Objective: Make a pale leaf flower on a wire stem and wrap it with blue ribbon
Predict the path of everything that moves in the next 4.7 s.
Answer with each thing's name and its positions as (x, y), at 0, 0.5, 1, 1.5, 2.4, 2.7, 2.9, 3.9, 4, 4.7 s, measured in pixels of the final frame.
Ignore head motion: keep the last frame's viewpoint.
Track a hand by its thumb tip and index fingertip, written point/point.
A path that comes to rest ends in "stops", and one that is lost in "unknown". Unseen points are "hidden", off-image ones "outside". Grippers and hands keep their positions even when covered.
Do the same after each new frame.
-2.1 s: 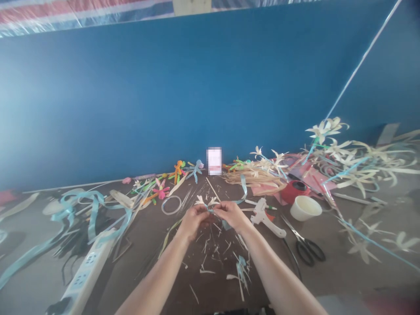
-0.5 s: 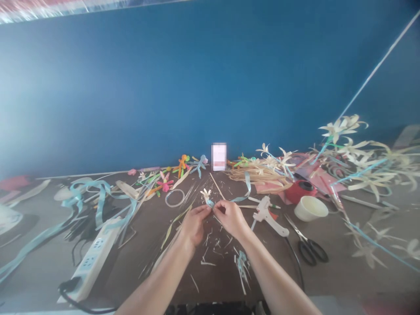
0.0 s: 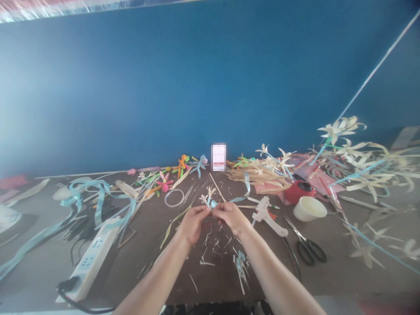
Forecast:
pale leaf flower on wire stem: (208, 199) (207, 198) (212, 190) (210, 189) (209, 197) (211, 199) (211, 200) (212, 200) (211, 200) (212, 203)
light blue ribbon strip: (213, 205) (217, 211) (220, 202) (218, 196) (215, 204) (216, 203) (218, 203) (218, 206) stops
left hand: (212, 209)/(213, 209) (210, 207)/(211, 209) (214, 199)/(214, 202) (211, 196)/(210, 198) (212, 205)/(213, 206) (214, 209)/(216, 209) (214, 209)/(216, 209) (214, 210)/(214, 211) (214, 210)/(214, 212) (214, 211)/(219, 213)
right hand: (212, 211)/(216, 217) (220, 204)/(220, 204) (216, 197)/(216, 198) (227, 192)/(225, 195) (218, 210)/(214, 213) (217, 208)/(217, 211) (217, 209)/(217, 212) (218, 212)/(217, 211) (217, 214)/(218, 213) (218, 214)/(222, 211)

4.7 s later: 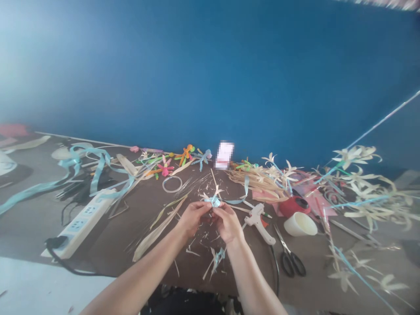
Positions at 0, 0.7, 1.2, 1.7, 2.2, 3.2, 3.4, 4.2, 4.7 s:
pale leaf flower on wire stem: (211, 197) (209, 195) (207, 196) (207, 196) (206, 195) (189, 186) (186, 180) (181, 170) (218, 179)
light blue ribbon strip: (215, 202) (213, 200) (212, 201) (212, 201) (211, 200) (211, 189) (218, 182) (276, 212) (213, 239)
left hand: (212, 205)/(215, 207) (210, 204)/(211, 206) (208, 203)/(210, 204) (208, 203)/(210, 205) (207, 204)/(209, 207) (193, 196)/(192, 198) (190, 188)/(188, 190) (188, 176)/(186, 178) (219, 189)/(218, 191)
right hand: (215, 208)/(218, 206) (214, 206)/(217, 207) (213, 206)/(217, 210) (213, 206)/(217, 209) (211, 203)/(214, 205) (228, 184)/(229, 186) (242, 177)/(245, 179) (319, 229)/(313, 224) (231, 231)/(226, 227)

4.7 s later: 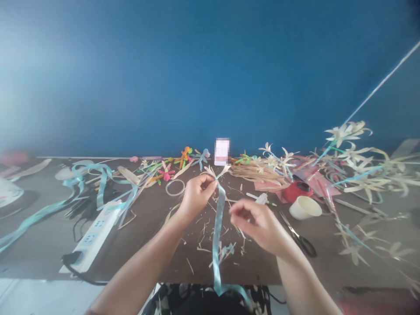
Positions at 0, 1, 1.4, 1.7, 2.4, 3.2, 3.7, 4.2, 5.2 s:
pale leaf flower on wire stem: (216, 175) (214, 183) (215, 184) (215, 185) (217, 182) (215, 181) (216, 183) stops
light blue ribbon strip: (218, 232) (231, 246) (232, 237) (231, 240) (230, 239) (230, 237) stops
left hand: (218, 184)/(218, 187) (219, 192)/(218, 195) (219, 192)/(216, 196) (218, 193)/(216, 194) (219, 189)/(219, 189) (222, 189)/(220, 189) (224, 191)/(222, 192) (224, 192)/(222, 192) (223, 189)/(221, 188)
right hand: (234, 221)/(228, 219) (225, 194)/(223, 198) (222, 196)/(220, 199) (222, 195)/(221, 198) (225, 191)/(223, 194) (223, 193)/(222, 193) (224, 193)/(222, 196) (226, 192)/(222, 194) (223, 189)/(222, 193)

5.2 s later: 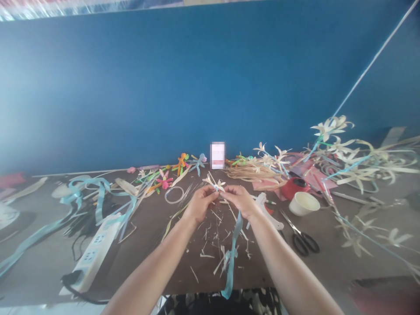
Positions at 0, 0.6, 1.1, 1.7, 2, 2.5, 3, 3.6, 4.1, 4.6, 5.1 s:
pale leaf flower on wire stem: (216, 186) (214, 188) (213, 190) (211, 190) (213, 191) (214, 192) (213, 191) (212, 191) (213, 194) stops
left hand: (220, 193)/(219, 192) (217, 196)/(216, 196) (217, 196)/(215, 196) (217, 197)/(216, 196) (218, 197)/(218, 196) (218, 201)/(218, 197) (219, 202)/(216, 196) (217, 203)/(215, 198) (219, 205)/(217, 200) stops
right hand: (221, 193)/(220, 197) (219, 194)/(218, 198) (227, 193)/(224, 194) (220, 196)/(216, 197) (220, 197)/(217, 199) (220, 197)/(218, 199) (220, 196)/(217, 197) (220, 198)/(217, 197) (219, 202)/(219, 202) stops

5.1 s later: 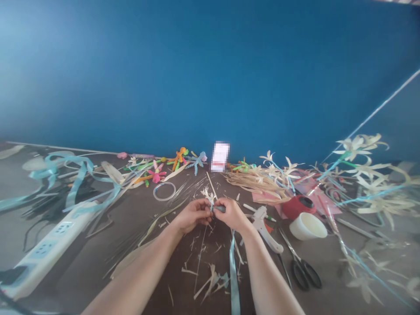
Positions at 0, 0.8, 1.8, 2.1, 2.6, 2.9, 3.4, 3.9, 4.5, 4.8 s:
light blue ribbon strip: (233, 261) (230, 258) (229, 249) (229, 248) (228, 247) (229, 249) (229, 250) (229, 248) stops
left hand: (212, 214)/(212, 207) (212, 214)/(212, 206) (213, 214)/(216, 206) (214, 214)/(216, 208) (213, 208)/(215, 210) (214, 209)/(216, 211) (213, 210)/(215, 212) (212, 207)/(212, 210) stops

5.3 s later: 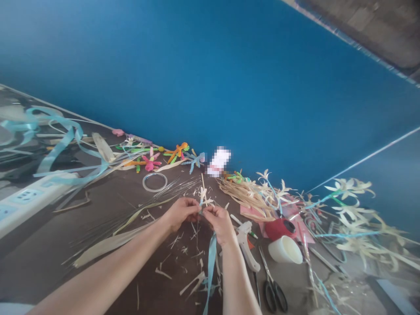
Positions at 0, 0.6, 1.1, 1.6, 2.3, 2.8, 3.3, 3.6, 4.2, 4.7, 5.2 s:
pale leaf flower on wire stem: (203, 199) (205, 198) (202, 196) (187, 186) (192, 191) (197, 194) stops
light blue ribbon strip: (212, 254) (211, 256) (212, 258) (216, 238) (216, 199) (219, 202) (220, 199) stops
left hand: (204, 208)/(199, 210) (204, 207)/(202, 210) (204, 206)/(200, 208) (194, 193)/(189, 196) (196, 197)/(192, 201) (199, 201)/(197, 204) stops
right hand: (203, 211)/(203, 213) (205, 210)/(206, 212) (207, 209)/(208, 212) (217, 205)/(216, 205) (223, 204)/(224, 192) (200, 205)/(197, 212) (204, 204)/(204, 207) (205, 203)/(205, 207) (207, 203)/(205, 207) (204, 203)/(203, 205) (202, 207)/(201, 210)

